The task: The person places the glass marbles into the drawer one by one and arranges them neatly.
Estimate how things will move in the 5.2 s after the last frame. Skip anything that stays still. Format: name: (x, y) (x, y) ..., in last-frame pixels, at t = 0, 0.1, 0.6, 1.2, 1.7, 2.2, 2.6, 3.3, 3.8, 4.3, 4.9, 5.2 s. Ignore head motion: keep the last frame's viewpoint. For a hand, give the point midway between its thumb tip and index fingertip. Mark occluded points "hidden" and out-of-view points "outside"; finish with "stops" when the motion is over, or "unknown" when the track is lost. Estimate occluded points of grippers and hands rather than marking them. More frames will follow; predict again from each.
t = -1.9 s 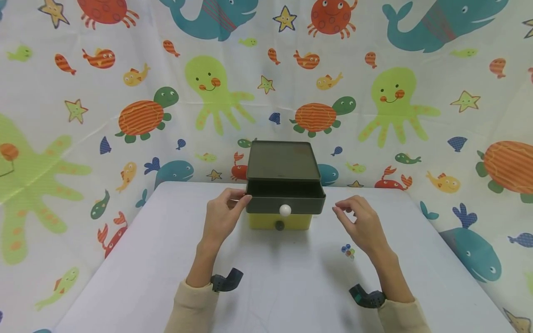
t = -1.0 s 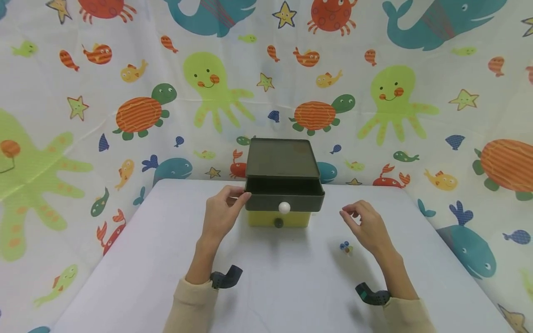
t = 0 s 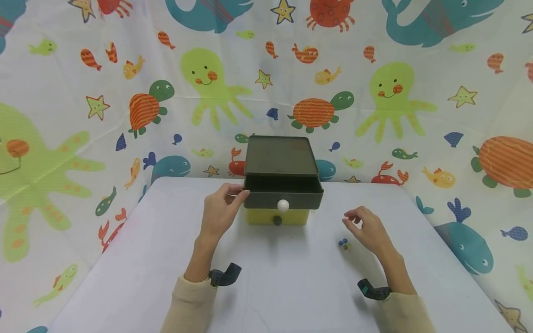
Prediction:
right hand: (341, 220) (341, 221) (341, 227) (341, 232) (340, 235) (341, 236) (342, 237) (342, 238) (342, 238) (343, 236) (344, 232) (343, 231)

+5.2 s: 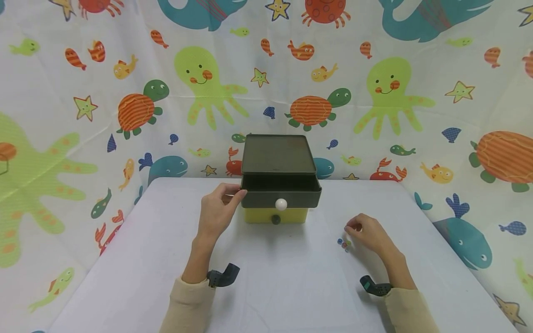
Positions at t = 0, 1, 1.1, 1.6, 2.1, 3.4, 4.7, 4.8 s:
blue glass marble: (345, 228) (345, 224) (345, 224) (344, 223) (344, 222) (344, 219) stops
right hand: (343, 229) (342, 226) (342, 225) (342, 224) (342, 223) (342, 221) stops

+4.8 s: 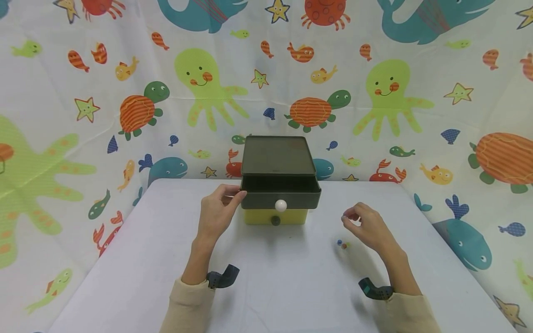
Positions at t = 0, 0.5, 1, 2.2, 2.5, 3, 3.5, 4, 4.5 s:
blue glass marble: (342, 218) (343, 216) (340, 215) (333, 211) (329, 205) (319, 193) (311, 188) hidden hidden
right hand: (340, 220) (339, 217) (337, 217) (328, 213) (324, 208) (315, 196) (308, 190) stops

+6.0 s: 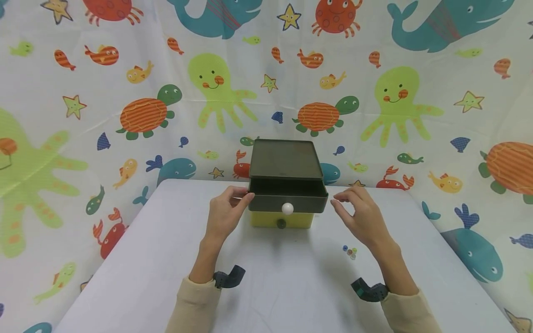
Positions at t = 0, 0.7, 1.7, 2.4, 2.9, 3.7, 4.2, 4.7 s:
right hand: (330, 203) (338, 210) (342, 214) (342, 216) (342, 219) (341, 225) (341, 231) (340, 236)

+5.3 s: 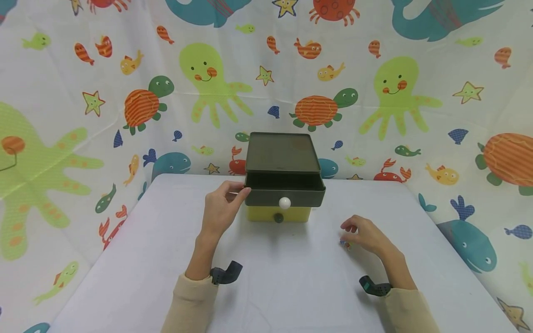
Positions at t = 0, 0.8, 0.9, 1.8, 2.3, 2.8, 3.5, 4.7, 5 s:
blue glass marble: (342, 241) (342, 241) (342, 241) (343, 236) (343, 233) (345, 229) (345, 225) (347, 218) (347, 217)
right hand: (337, 235) (338, 235) (339, 235) (340, 236) (341, 235) (341, 231) (342, 226) (343, 220) (343, 218)

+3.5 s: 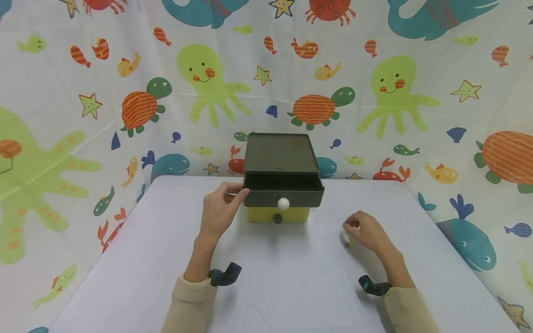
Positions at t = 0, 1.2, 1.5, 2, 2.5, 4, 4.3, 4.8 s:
blue glass marble: (344, 225) (346, 218) (346, 216) (346, 215) (345, 214) (342, 212) stops
right hand: (341, 226) (342, 219) (342, 218) (342, 217) (341, 216) (339, 214) (339, 213) (336, 211)

